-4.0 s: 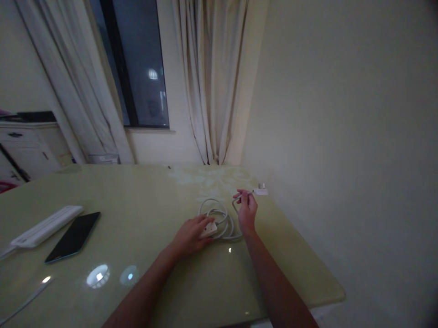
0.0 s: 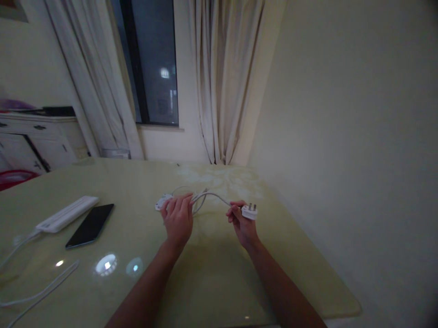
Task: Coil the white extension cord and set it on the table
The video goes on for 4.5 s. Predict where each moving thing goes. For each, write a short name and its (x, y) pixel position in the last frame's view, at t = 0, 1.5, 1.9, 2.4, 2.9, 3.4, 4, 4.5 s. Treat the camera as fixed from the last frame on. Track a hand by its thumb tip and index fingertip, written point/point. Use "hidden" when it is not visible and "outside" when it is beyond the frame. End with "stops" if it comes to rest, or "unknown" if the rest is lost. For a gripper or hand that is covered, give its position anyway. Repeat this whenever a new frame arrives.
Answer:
white extension cord: (204, 196) (207, 209) (206, 209) (205, 207) (205, 210) (210, 212) (207, 209) (206, 207)
left hand: (192, 201)/(194, 197) (208, 216)/(216, 204) (210, 210)/(212, 207) (211, 210)/(212, 206) (210, 210)/(209, 211) (201, 207)/(206, 197) (186, 200)/(182, 203) (193, 209)/(193, 210)
right hand: (234, 205)/(233, 204) (213, 222)/(216, 206) (214, 218)/(218, 208) (213, 218)/(216, 207) (210, 221)/(216, 213) (212, 215)/(218, 214) (230, 202)/(231, 196) (248, 202)/(238, 204)

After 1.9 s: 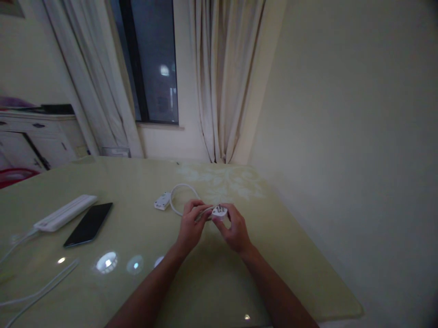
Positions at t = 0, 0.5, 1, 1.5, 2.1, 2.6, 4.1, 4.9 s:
white extension cord: (205, 209) (205, 207) (204, 209) (209, 212) (207, 208) (206, 206) (190, 206) (196, 207)
left hand: (210, 210)/(212, 207) (211, 210)/(212, 206) (210, 210)/(208, 210) (200, 206)/(205, 196) (185, 199)/(182, 202) (192, 208)/(193, 209) (203, 211)/(206, 205) (197, 208)/(201, 202)
right hand: (214, 218)/(217, 208) (212, 217)/(215, 206) (209, 220)/(215, 212) (212, 215)/(217, 214) (230, 202)/(231, 195) (248, 201)/(238, 204) (221, 220)/(217, 220) (221, 207)/(219, 197)

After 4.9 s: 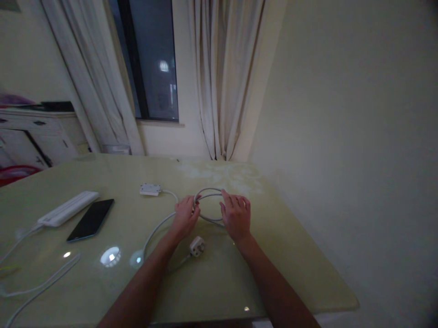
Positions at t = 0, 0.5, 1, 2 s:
white extension cord: (196, 204) (206, 218) (213, 215) (218, 230)
left hand: (196, 206)/(201, 199) (197, 207)/(200, 204) (197, 204)/(198, 202) (202, 207)/(205, 208)
right hand: (221, 204)/(218, 194) (217, 205)/(220, 206) unknown

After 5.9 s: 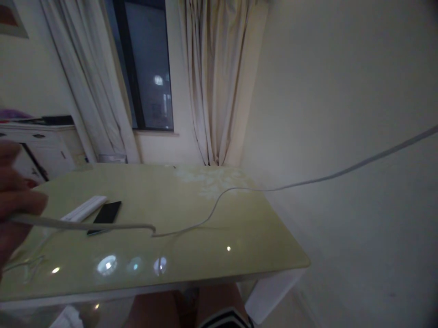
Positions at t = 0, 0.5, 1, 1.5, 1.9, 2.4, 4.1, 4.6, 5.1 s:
white extension cord: hidden hidden (202, 177) (178, 194) (180, 190) (180, 193) (195, 186) (206, 176) (175, 148)

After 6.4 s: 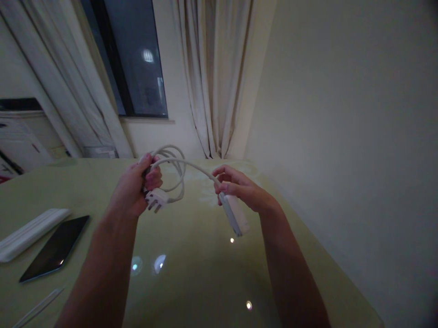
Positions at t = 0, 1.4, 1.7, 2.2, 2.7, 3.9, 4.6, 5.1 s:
white extension cord: (183, 169) (211, 210) (229, 203) (251, 192) stops
left hand: (158, 155)/(160, 164) (206, 188)/(203, 195) (204, 191)/(204, 184) (203, 195)/(204, 189) (201, 201)/(203, 199) (197, 224)/(201, 222) stops
right hand: (217, 187)/(213, 178) (209, 190)/(213, 195) (231, 183)/(233, 190) (262, 176)/(259, 180) (281, 198)/(288, 195) (281, 195)/(291, 197) (283, 191)/(288, 196) (277, 192)/(284, 194)

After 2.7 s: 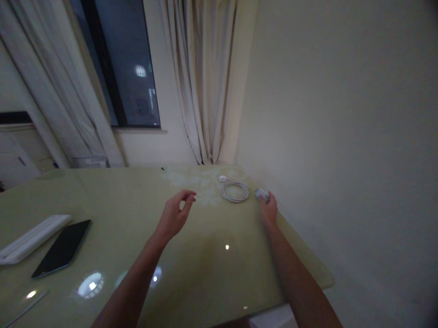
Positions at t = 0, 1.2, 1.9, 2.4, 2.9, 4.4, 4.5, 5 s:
left hand: (193, 198)/(195, 197) (190, 221)/(194, 220) (191, 222)/(195, 220) (191, 221)/(196, 219) (192, 221)/(197, 219) (192, 219)/(188, 234) (194, 220)/(187, 235) (194, 221)/(192, 233)
right hand: (262, 195)/(268, 193) (263, 193)/(272, 194) (265, 190)/(270, 194) (260, 191)/(267, 193) (254, 189)/(261, 186) (225, 203)/(230, 207) (225, 204)/(229, 207) (243, 187)/(245, 179)

